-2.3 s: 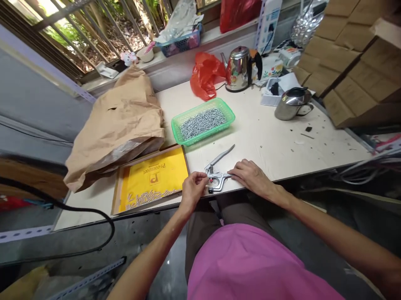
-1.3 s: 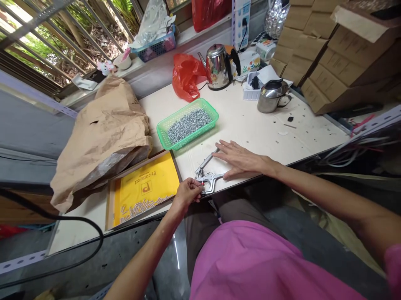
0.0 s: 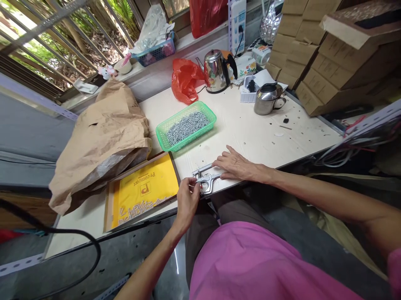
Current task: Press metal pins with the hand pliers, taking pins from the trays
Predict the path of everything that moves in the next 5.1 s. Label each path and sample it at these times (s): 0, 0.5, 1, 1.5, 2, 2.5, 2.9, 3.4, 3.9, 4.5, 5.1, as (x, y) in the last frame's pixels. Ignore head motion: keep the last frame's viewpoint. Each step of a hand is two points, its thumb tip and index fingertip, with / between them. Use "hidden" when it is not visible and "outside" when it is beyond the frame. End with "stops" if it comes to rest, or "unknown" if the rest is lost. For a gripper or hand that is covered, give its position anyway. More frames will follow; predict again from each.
silver metal hand pliers: (206, 177) (215, 170) (216, 168) (206, 174) (207, 172) (208, 183) (208, 183) (208, 183) (203, 174) stops
left hand: (201, 183)/(198, 180) (218, 178)/(217, 158) (219, 169)/(219, 170) (239, 187)/(233, 172) (243, 194)/(236, 177) (195, 200)/(196, 191) (136, 213)/(140, 214) (137, 213)/(139, 216) (191, 186)/(191, 188) (203, 183)/(201, 190) (209, 186)/(199, 196)
right hand: (222, 176)/(216, 168) (228, 179)/(222, 161) (223, 166)/(224, 166) (219, 155)/(219, 153) (200, 189)/(203, 189) (169, 144)/(167, 143) (189, 149)/(183, 140) (212, 168)/(209, 164) (217, 178)/(216, 176) (220, 173)/(220, 174) (222, 180)/(210, 156)

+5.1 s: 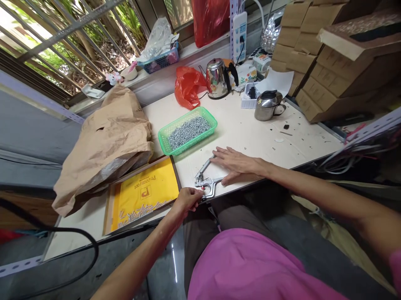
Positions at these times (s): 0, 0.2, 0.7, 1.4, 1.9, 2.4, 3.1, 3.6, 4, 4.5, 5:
silver metal hand pliers: (207, 177) (207, 177) (208, 178) (219, 173) (215, 170) (206, 180) (204, 188) (204, 188) (203, 182) (209, 178) (209, 179)
left hand: (210, 190)/(200, 200) (209, 190)/(201, 200) (204, 188)/(201, 195) (223, 179)/(222, 169) (222, 177)/(221, 167) (243, 197)/(236, 179) (140, 214)/(145, 209) (119, 216)/(123, 217) (116, 212)/(119, 215) (199, 190)/(197, 188) (203, 190)/(200, 191)
right hand: (223, 185)/(211, 160) (222, 183)/(210, 159) (223, 181)/(221, 170) (229, 177)/(227, 168) (225, 172)/(223, 164) (209, 169)/(205, 166) (179, 156)/(180, 158) (200, 162)/(195, 160) (221, 175)/(219, 178) (223, 184)/(220, 181) (225, 185)/(221, 181)

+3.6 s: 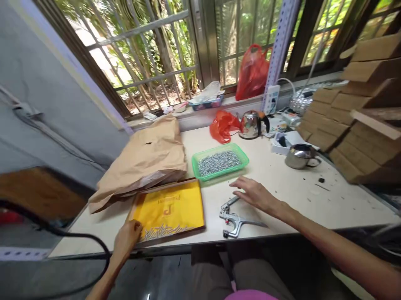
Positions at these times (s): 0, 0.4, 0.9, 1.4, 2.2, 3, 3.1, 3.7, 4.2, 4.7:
silver metal hand pliers: (235, 217) (235, 213) (241, 211) (239, 211) (236, 212) (237, 212) (237, 212) (248, 210) (245, 207) (243, 203)
left hand: (140, 225)/(141, 228) (141, 219)/(141, 224) (231, 220)/(227, 218) (233, 223)/(229, 223) (235, 227)/(227, 222) (231, 225)/(225, 225) (230, 222)/(226, 223) (251, 220)/(253, 200) (254, 208)/(251, 204) (256, 210)/(252, 198)
right hand: (234, 191)/(229, 187) (254, 211)/(249, 214) (255, 222)/(251, 217) (256, 224)/(252, 218) (253, 226)/(240, 193) (255, 221)/(247, 205) (255, 221)/(247, 206) (266, 227)/(257, 204) (258, 207)/(256, 203) (258, 211)/(249, 191)

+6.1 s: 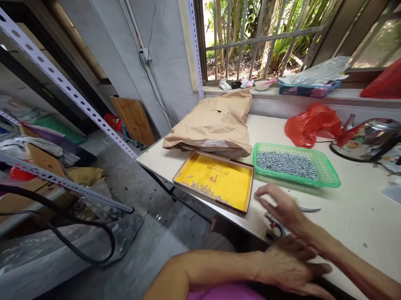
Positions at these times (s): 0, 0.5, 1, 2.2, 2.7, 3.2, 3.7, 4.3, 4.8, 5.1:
silver metal hand pliers: (289, 227) (287, 220) (287, 220) (287, 215) (281, 213) (280, 215) (295, 219) (295, 222) (281, 216) (285, 220)
left hand: outside/(329, 262) (190, 174)/(190, 175) (197, 170)/(194, 171) (287, 229)/(274, 228) (285, 229)/(272, 229) (274, 222)/(269, 226) (299, 234)/(307, 216) (305, 233)/(302, 224) (337, 288)/(333, 261) (331, 299)/(332, 269)
right hand: (262, 197)/(259, 197) (301, 172)/(295, 167) (322, 230)/(307, 223) (315, 239)/(302, 229) (303, 240)/(302, 202) (306, 234)/(308, 219) (316, 248)/(316, 222) (316, 239)/(317, 233) (319, 212)/(317, 211) (280, 222)/(277, 223)

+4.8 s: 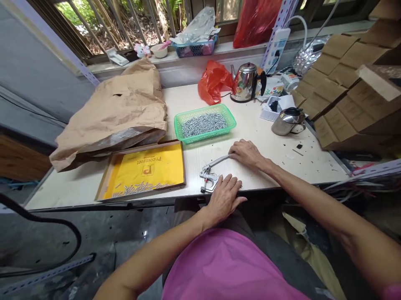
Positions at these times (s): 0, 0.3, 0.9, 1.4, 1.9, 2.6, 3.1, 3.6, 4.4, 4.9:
silver metal hand pliers: (214, 173) (216, 175) (216, 181) (215, 180) (215, 180) (215, 172) (215, 173) (214, 174) (215, 173) (227, 171)
left hand: (247, 199)/(244, 184) (247, 209)/(244, 189) (227, 210)/(226, 194) (116, 193)/(120, 196) (127, 184)/(130, 184) (212, 181)/(205, 186) (213, 185)/(206, 189) (211, 184)/(204, 190) (208, 181)/(204, 186) (227, 181)/(232, 164)
right hand: (231, 156)/(232, 156) (210, 181)/(209, 182) (186, 155)/(181, 150) (212, 145)/(206, 131) (232, 179)/(225, 175) (229, 180)/(227, 180) (229, 186)/(225, 167) (230, 184)/(225, 158) (230, 181)/(229, 167) (237, 182)/(233, 164)

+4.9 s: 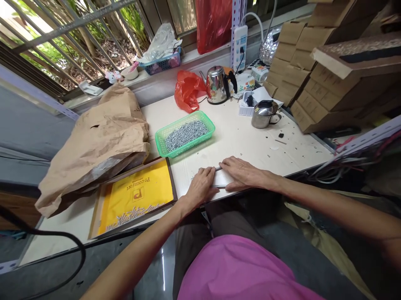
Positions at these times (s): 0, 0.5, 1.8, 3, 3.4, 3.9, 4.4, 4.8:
silver metal hand pliers: (216, 178) (214, 177) (199, 183) (200, 185) (204, 180) stops
left hand: (218, 188)/(219, 169) (219, 178)/(218, 178) (241, 202)/(232, 179) (132, 214)/(134, 217) (143, 201)/(143, 201) (204, 188)/(199, 193) (207, 190)/(200, 197) (207, 192)/(201, 199)
right hand: (227, 187)/(220, 170) (222, 177)/(225, 178) (184, 191)/(184, 193) (211, 186)/(208, 185) (214, 184)/(213, 183) (215, 181)/(216, 183) (216, 181)/(217, 184) (221, 188)/(209, 162)

